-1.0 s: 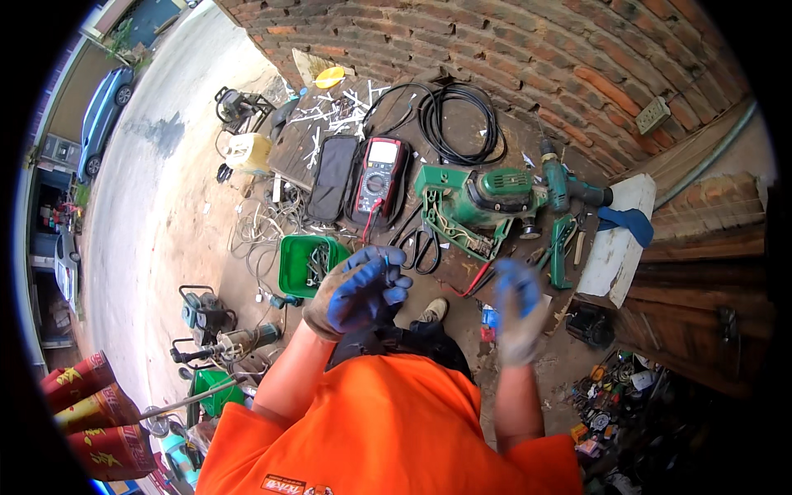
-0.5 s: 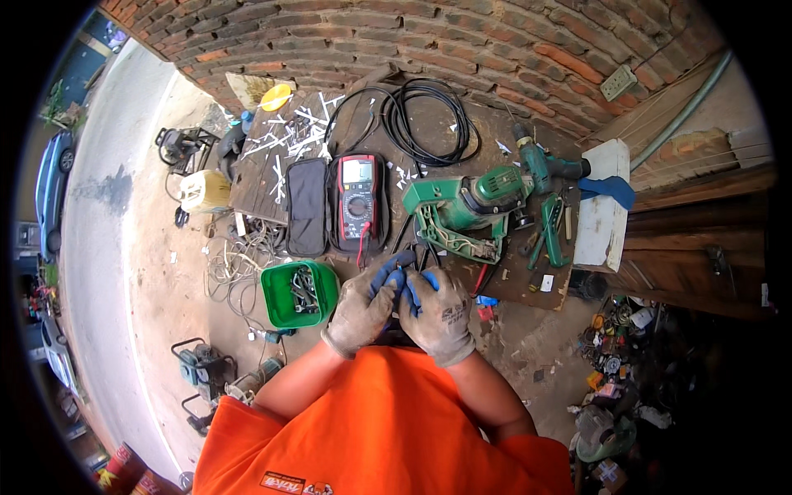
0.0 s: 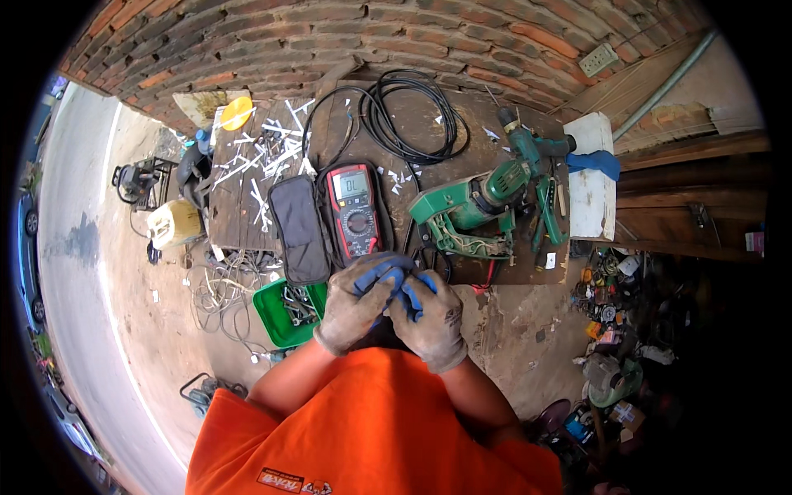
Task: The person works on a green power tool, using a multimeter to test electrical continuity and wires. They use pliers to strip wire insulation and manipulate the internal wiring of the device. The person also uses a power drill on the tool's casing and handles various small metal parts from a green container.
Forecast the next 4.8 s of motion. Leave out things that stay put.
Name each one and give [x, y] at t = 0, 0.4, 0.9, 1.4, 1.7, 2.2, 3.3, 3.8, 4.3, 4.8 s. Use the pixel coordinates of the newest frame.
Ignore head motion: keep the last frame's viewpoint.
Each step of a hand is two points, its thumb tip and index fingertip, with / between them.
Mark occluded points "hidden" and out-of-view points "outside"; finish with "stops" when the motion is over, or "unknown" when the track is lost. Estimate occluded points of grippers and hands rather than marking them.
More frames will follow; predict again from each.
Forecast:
black power cord with stripped wire end: [396, 287] [389, 288] [314, 240] [295, 237] [275, 232] [276, 219] [314, 267] [328, 260] [337, 265] [340, 263]
red and black multimeter probes: [493, 269] [493, 269] [496, 282] [499, 285] [514, 285] [509, 308] [354, 253] [349, 241] [385, 250] [372, 295]
white electrical plug: [307, 167] [307, 167] [307, 167] [307, 167] [307, 167] [308, 168] [336, 178] stops
left hand: [393, 277]/[403, 264] [366, 260]/[379, 258] [288, 206]/[306, 205] [267, 208]/[280, 203] [273, 201]/[286, 198] [301, 170]/[311, 170] [314, 235]/[335, 251] [314, 223]/[329, 223] [335, 234]/[351, 232] [343, 256]/[349, 251]
right hand: [397, 298]/[403, 282] [398, 307]/[410, 281] [484, 281]/[506, 274] [483, 286]/[494, 284] [496, 302]/[501, 298] [479, 322]/[481, 310] [365, 278]/[364, 286] [362, 305]/[377, 290] [428, 242]/[398, 239] [399, 274]/[369, 278]

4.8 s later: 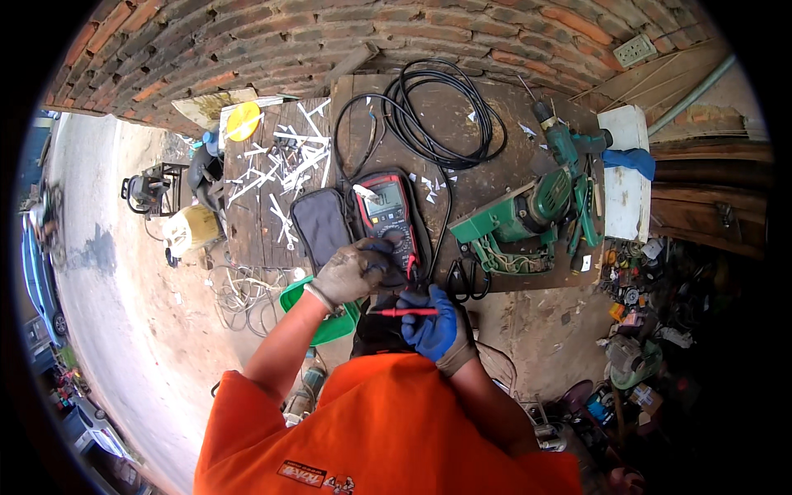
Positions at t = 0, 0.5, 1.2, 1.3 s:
black power cord with stripped wire end: [375, 280] [337, 246] [353, 263] [353, 265]
red and black multimeter probes: [411, 311] [405, 272] [412, 276] [414, 277]
white electrical plug: [365, 192] [365, 192] [376, 237] [378, 241]
left hand: [378, 272]/[383, 265] [322, 202]/[341, 200] [349, 211]/[369, 217] [353, 218]/[373, 224]
right hand: [437, 286]/[406, 292] [426, 235]/[395, 242] [397, 225]/[392, 227] [402, 230]/[396, 231]

